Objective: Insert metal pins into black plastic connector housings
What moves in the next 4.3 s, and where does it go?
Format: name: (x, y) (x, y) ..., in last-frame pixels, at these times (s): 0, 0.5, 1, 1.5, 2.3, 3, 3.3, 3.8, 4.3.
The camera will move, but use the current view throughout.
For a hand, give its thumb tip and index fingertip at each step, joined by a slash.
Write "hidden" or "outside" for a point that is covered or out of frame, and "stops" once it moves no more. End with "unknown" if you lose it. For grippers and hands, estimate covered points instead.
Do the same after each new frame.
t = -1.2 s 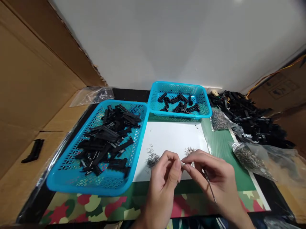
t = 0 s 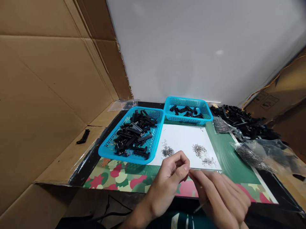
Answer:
thin metal rod tool: (198, 208) (216, 200) (231, 194) (221, 183) (211, 170) (205, 189) (204, 188) (205, 192) (214, 186)
black plastic connector housing: hidden hidden (144, 122) (193, 154) (193, 161) (195, 158) (196, 159) (197, 161) (200, 162)
left hand: (192, 163)/(188, 175) (145, 135)/(145, 135) (149, 125)/(150, 118) (189, 157)/(190, 156) (193, 165)/(195, 162) (185, 163)/(194, 155) (185, 165)/(193, 157) (187, 167)/(194, 156) (194, 172)/(198, 159)
right hand: (198, 178)/(190, 173) (203, 163)/(203, 168) (211, 164)/(211, 169) (207, 155)/(209, 164) (199, 156)/(202, 164) (196, 170)/(194, 171) (196, 169)/(193, 169) (195, 172)/(192, 173) (194, 172)/(196, 174)

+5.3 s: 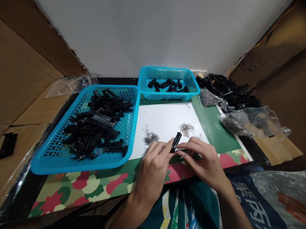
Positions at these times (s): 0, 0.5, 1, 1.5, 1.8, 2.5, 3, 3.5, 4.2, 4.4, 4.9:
thin metal rod tool: (184, 156) (186, 168) (184, 175) (181, 174) (183, 173) (184, 173) (179, 168) (179, 159) (189, 128) (188, 125) (177, 132)
black plastic connector housing: (176, 142) (178, 144) (179, 146) (177, 146) (178, 147) (178, 148) (178, 144) (175, 145) (175, 143) (174, 144) (172, 148)
left hand: (170, 151)/(177, 138) (169, 154)/(181, 141) (168, 156)/(178, 145) (166, 155)/(176, 145) (166, 157)/(177, 146) (167, 158)/(177, 148) (167, 155)/(179, 145) (170, 152)/(177, 142) (169, 149)/(175, 141) (169, 149)/(175, 143) (167, 150)/(173, 152)
right hand: (181, 151)/(176, 149) (183, 157)/(176, 157) (181, 162)/(176, 159) (182, 162)/(174, 157) (183, 161)/(174, 158) (183, 163)/(176, 164) (181, 157)/(173, 159) (181, 153)/(174, 153) (185, 133)/(180, 130) (179, 131)/(179, 130) (171, 137)/(170, 143)

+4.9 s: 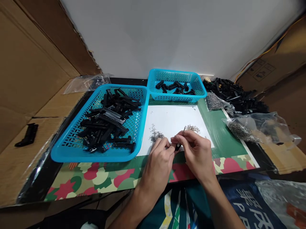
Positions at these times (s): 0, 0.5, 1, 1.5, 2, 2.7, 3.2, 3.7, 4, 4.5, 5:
black plastic connector housing: (177, 147) (177, 148) (177, 144) (175, 138) (175, 138) (187, 140) (181, 139) (178, 145) (178, 148) stops
left hand: (172, 148)/(178, 151) (173, 148)/(178, 151) (172, 148)/(175, 137) (173, 146)/(177, 144) (174, 145)/(179, 140) (186, 149)/(189, 151) (186, 148)/(185, 157) (176, 150)/(179, 141) (177, 151)/(183, 145) stops
right hand: (178, 136)/(176, 141) (177, 139)/(175, 143) (206, 124)/(202, 127) (208, 136)/(206, 140) (207, 136)/(206, 139) (201, 143)/(203, 150) (189, 150)/(188, 154) (194, 137)/(193, 143) (187, 139)/(186, 144) (185, 140)/(185, 144) (199, 133)/(191, 133)

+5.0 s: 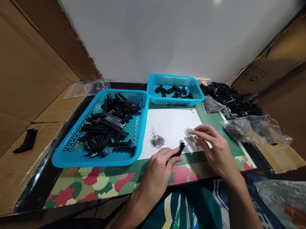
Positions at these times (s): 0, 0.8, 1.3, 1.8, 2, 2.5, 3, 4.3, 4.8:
black plastic connector housing: hidden hidden hidden hidden hidden hidden hidden (176, 141) (170, 137)
left hand: (176, 156)/(184, 150) (175, 156)/(184, 150) (178, 159)/(185, 143) (130, 146)/(132, 144) (132, 145)/(133, 145) (124, 147)/(123, 146) unknown
right hand: (198, 136)/(190, 135) (186, 138)/(184, 142) (192, 138)/(185, 139) (194, 96)/(193, 92) (186, 111)/(185, 114) (154, 129)/(153, 129) (158, 129)/(156, 130) (178, 147)/(178, 147) (178, 143)/(177, 147)

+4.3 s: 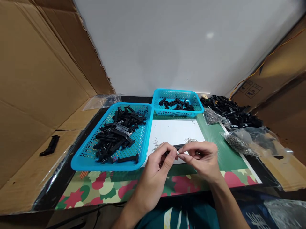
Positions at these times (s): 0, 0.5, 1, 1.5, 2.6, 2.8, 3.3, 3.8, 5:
black plastic connector housing: (176, 148) (172, 145) (181, 160) (180, 158) (179, 157) (179, 156) (178, 157) (170, 150) (170, 145)
left hand: (176, 149)/(176, 162) (174, 151)/(178, 155) (177, 164)/(185, 158) (173, 163)/(184, 160) (173, 161)/(180, 160) (173, 163)/(179, 160) (173, 161)/(181, 156) (169, 160)/(175, 145) (169, 155)/(176, 146)
right hand: (178, 154)/(178, 154) (179, 151)/(178, 155) (185, 161)/(186, 166) (179, 164)/(181, 170) (179, 165)/(182, 174) (180, 164)/(175, 163) (182, 160)/(179, 159) (177, 155)/(173, 155) (182, 155)/(179, 159)

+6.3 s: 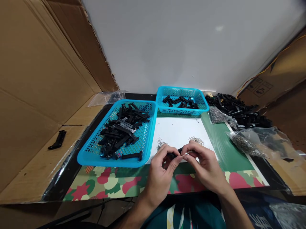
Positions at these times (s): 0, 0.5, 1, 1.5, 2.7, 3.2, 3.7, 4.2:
thin metal rod tool: (187, 155) (193, 158) (182, 160) (197, 182) (186, 176) (191, 180) (189, 178) (193, 168)
black plastic connector housing: (175, 153) (177, 150) (181, 151) (182, 148) (180, 149) (181, 149) (180, 148) (185, 152)
left hand: (181, 154)/(181, 158) (177, 154)/(180, 157) (174, 160)/(184, 161) (177, 157)/(176, 143) (179, 158)/(180, 145) (179, 158)/(182, 145) (176, 155)/(182, 145) (181, 157)/(183, 145)
right hand: (185, 154)/(182, 158) (189, 156)/(186, 157) (189, 158)/(185, 163) (191, 161)/(187, 164) (190, 163)/(182, 162) (188, 163)/(180, 161) (187, 161)/(177, 158) (193, 155)/(185, 159)

